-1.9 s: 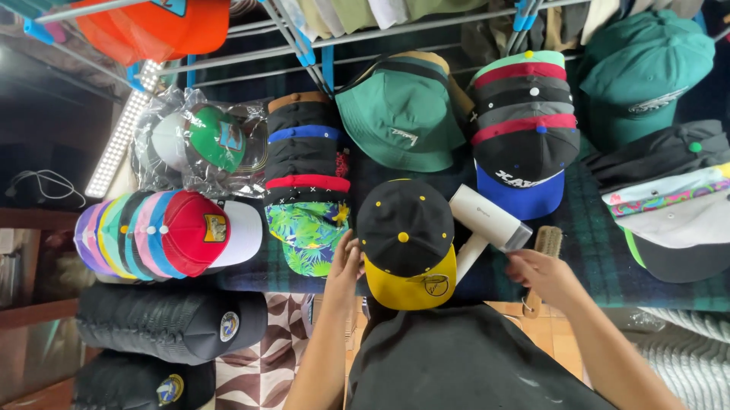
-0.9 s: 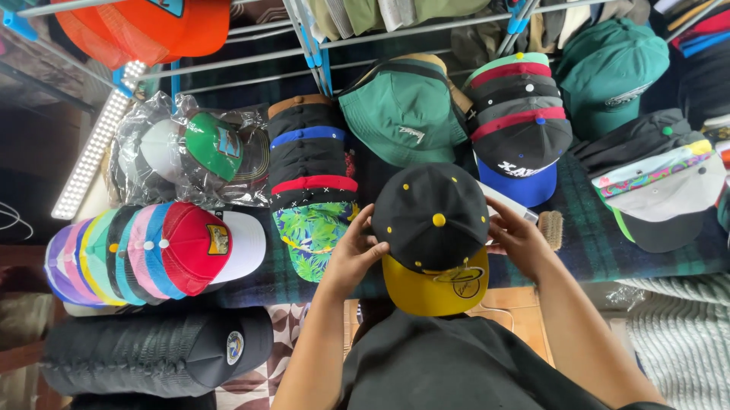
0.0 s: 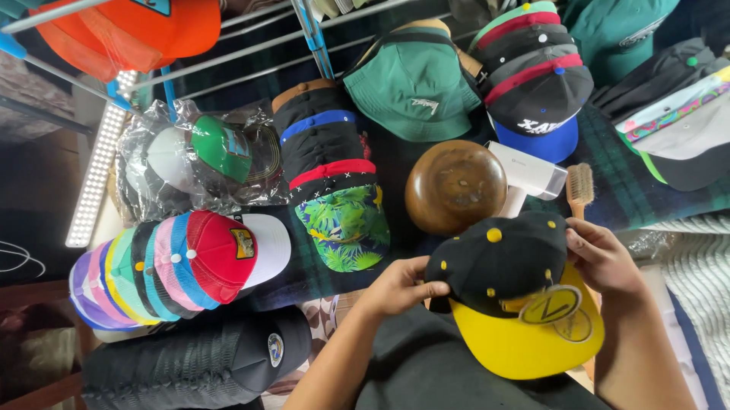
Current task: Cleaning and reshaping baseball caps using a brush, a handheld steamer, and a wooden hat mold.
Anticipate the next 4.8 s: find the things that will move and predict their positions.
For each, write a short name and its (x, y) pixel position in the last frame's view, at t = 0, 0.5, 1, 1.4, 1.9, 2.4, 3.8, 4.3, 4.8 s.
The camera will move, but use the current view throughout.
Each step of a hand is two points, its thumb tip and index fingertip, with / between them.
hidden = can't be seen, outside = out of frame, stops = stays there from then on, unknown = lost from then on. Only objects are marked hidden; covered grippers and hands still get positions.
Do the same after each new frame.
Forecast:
black cap with yellow brim: (513, 290) (476, 245) (464, 238) (469, 231) (481, 226) (485, 219) (543, 268) (653, 182) (614, 138)
left hand: (446, 290)/(448, 280) (424, 240)/(422, 233) (418, 221)/(413, 213) (412, 221)/(414, 218) (461, 204)/(412, 214) (459, 194)/(410, 205) (468, 208)/(478, 242) (601, 143)/(606, 163) (578, 155)/(557, 158)
right hand: (569, 236)/(551, 237) (520, 196)/(512, 193) (510, 198)/(507, 196) (509, 186)/(504, 190) (505, 184)/(501, 191) (497, 189)/(506, 185) (586, 202)/(561, 234) (652, 154)/(635, 172) (628, 167)/(613, 154)

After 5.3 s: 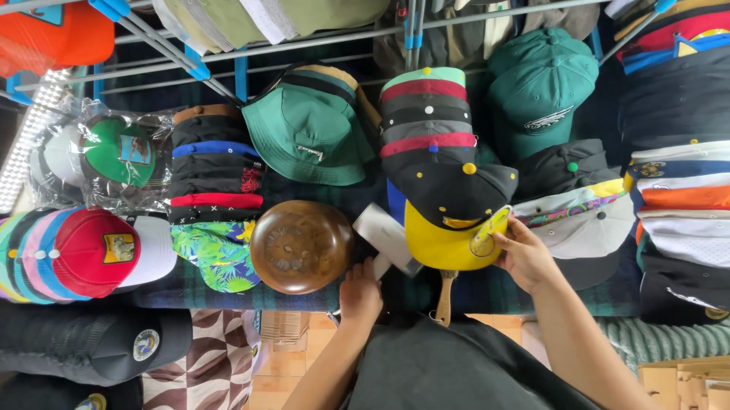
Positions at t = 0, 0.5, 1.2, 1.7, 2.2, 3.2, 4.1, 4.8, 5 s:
black cap with yellow brim: (453, 214) (433, 199) (436, 200) (435, 201) (436, 209) (429, 196) (432, 195) (430, 193) (430, 189)
wooden brush: (446, 290) (446, 290) (490, 259) (498, 276) stops
white handheld steamer: (387, 241) (391, 260) (400, 259) (397, 272) (393, 257) stops
left hand: (378, 286)/(368, 260) (372, 297)/(365, 273) (428, 271)/(405, 229) (419, 270)/(399, 246) (418, 266)/(400, 244) (432, 259)/(427, 241) (432, 258)/(425, 234) (433, 246)/(426, 217) (407, 276)/(390, 242)
right hand: (496, 232)/(495, 215) (468, 209)/(467, 206) (487, 275)/(500, 235) (467, 219)/(485, 192) (476, 216)/(481, 199) (445, 153)/(442, 145) (437, 153)/(442, 147) (445, 154)/(449, 148) (473, 183)/(472, 170)

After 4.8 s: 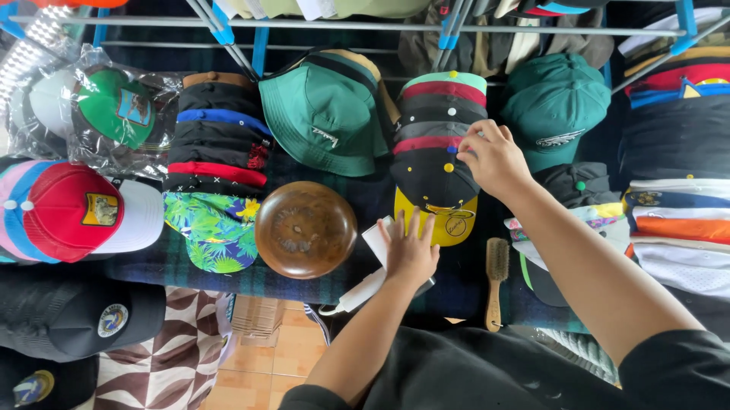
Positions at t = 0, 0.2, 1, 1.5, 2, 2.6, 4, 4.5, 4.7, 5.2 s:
gray cap with black brim: (542, 262) (542, 262) (542, 262) (638, 297) (319, 274) (299, 295) (289, 241) (293, 245) (296, 243) (278, 238)
left hand: (437, 245)/(433, 215) (408, 272)/(394, 236) (483, 284)/(490, 270) (504, 301)/(510, 277) (341, 279)/(354, 253) (283, 238)/(305, 214) (312, 175)/(319, 178) (321, 181)/(324, 182) (315, 176)/(313, 181) (243, 213)/(253, 191)
right hand: (460, 155)/(465, 150) (485, 186)/(486, 174) (588, 287)/(603, 295) (622, 323)/(632, 306) (375, 244)/(380, 227) (394, 303)/(397, 291) (325, 294)/(333, 290) (321, 295)/(332, 295) (320, 294)/(336, 292) (321, 231)/(338, 203)

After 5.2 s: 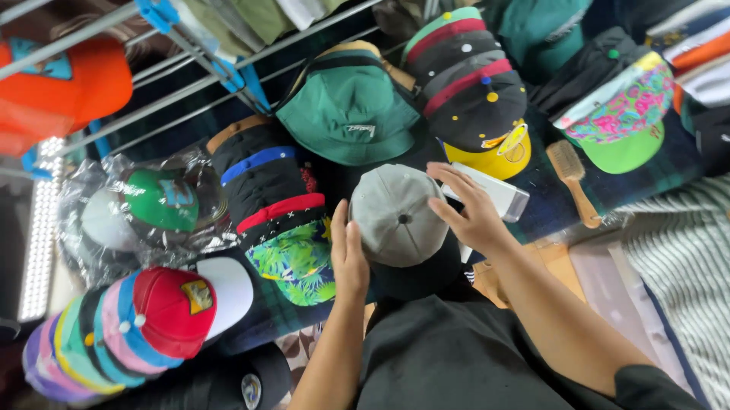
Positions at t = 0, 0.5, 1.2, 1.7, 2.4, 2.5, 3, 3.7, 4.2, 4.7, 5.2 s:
gray cap with black brim: (401, 225) (404, 225) (407, 229) (423, 222) (415, 227) (413, 225) (422, 224) (429, 223) (412, 229) (405, 231) (405, 231)
wooden brush: (573, 180) (573, 180) (574, 176) (586, 205) (443, 177) (467, 217) (447, 184) (446, 181) (430, 184) (378, 240) (342, 255)
left hand: (349, 224)/(342, 203) (348, 200)/(363, 181) (364, 251)/(369, 254) (406, 190)/(393, 171) (401, 196)/(385, 177) (403, 194)/(386, 175) (386, 195)/(380, 175) (375, 200)/(361, 178) (315, 229)/(332, 192) (325, 280)/(358, 251) (339, 281)/(377, 259)
right hand: (429, 202)/(428, 171) (407, 203)/(407, 168) (579, 205)/(583, 185) (603, 235)/(587, 212) (461, 191)/(453, 185) (485, 230)/(477, 259) (469, 202)/(460, 181) (464, 189)/(451, 182) (457, 199)/(450, 185) (404, 236)/(395, 233) (346, 239)/(359, 236)

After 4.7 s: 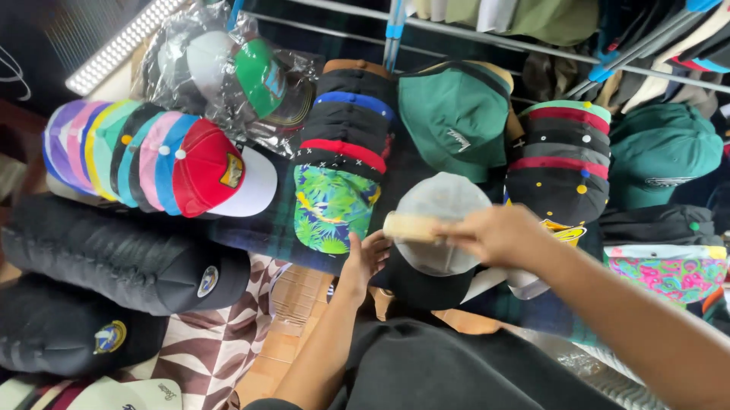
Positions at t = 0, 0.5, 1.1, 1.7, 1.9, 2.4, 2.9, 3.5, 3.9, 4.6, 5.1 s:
wooden brush: (424, 229) (380, 222) (454, 168) (513, 215) (444, 238) (462, 190) (502, 234) (491, 256) (438, 302) (427, 263) (503, 230)
left hand: (348, 232)/(383, 231) (353, 243)/(392, 249) (341, 251)/(378, 258) (377, 253)/(397, 254) (398, 257)/(399, 255) (395, 266)/(384, 264) (404, 269)/(383, 265) (391, 262)/(388, 266) (392, 261)/(382, 271) (395, 266)/(387, 275) (385, 251)/(386, 263)
right hand: (450, 240)/(441, 233) (395, 211)/(406, 216) (481, 168)/(466, 162) (537, 235)/(525, 220) (476, 254)/(455, 241) (490, 210)/(486, 201) (518, 265)/(518, 239) (492, 285)/(496, 269) (431, 333)/(445, 318) (419, 298)/(428, 280) (502, 263)/(504, 243)

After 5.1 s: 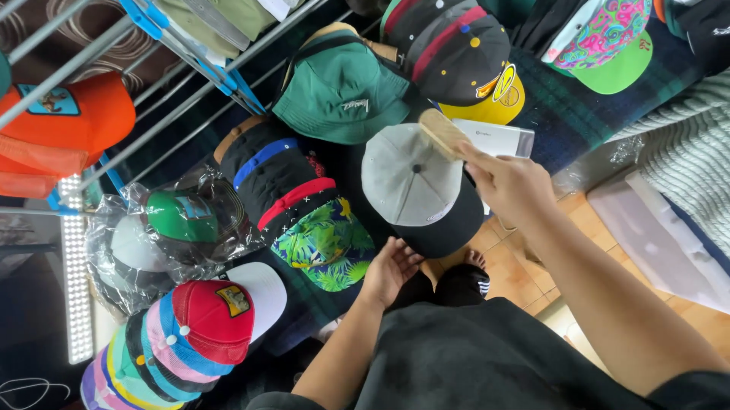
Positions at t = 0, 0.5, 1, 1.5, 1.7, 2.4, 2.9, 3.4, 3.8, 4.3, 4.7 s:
wooden brush: (449, 139) (378, 137) (397, 113) (430, 242) (404, 236) (432, 225) (428, 243) (489, 225) (477, 192) (475, 182) (403, 242)
left hand: (396, 237)/(406, 244) (369, 228)/(411, 221) (363, 231)/(411, 225) (362, 231)/(402, 234) (357, 227)/(403, 230) (377, 237)/(410, 244) (389, 245)/(413, 251) (388, 244)/(409, 245) (412, 244)/(418, 248) (410, 242)/(416, 247) (373, 230)/(419, 238)
right hand: (475, 162)/(460, 147) (409, 150)/(410, 154) (404, 112)/(391, 109) (462, 246)/(444, 243) (433, 240)/(418, 241) (469, 219)/(449, 224) (467, 243)/(443, 240) (493, 256)/(497, 225) (480, 231)/(484, 203) (478, 223)/(483, 196) (434, 268)/(414, 250)

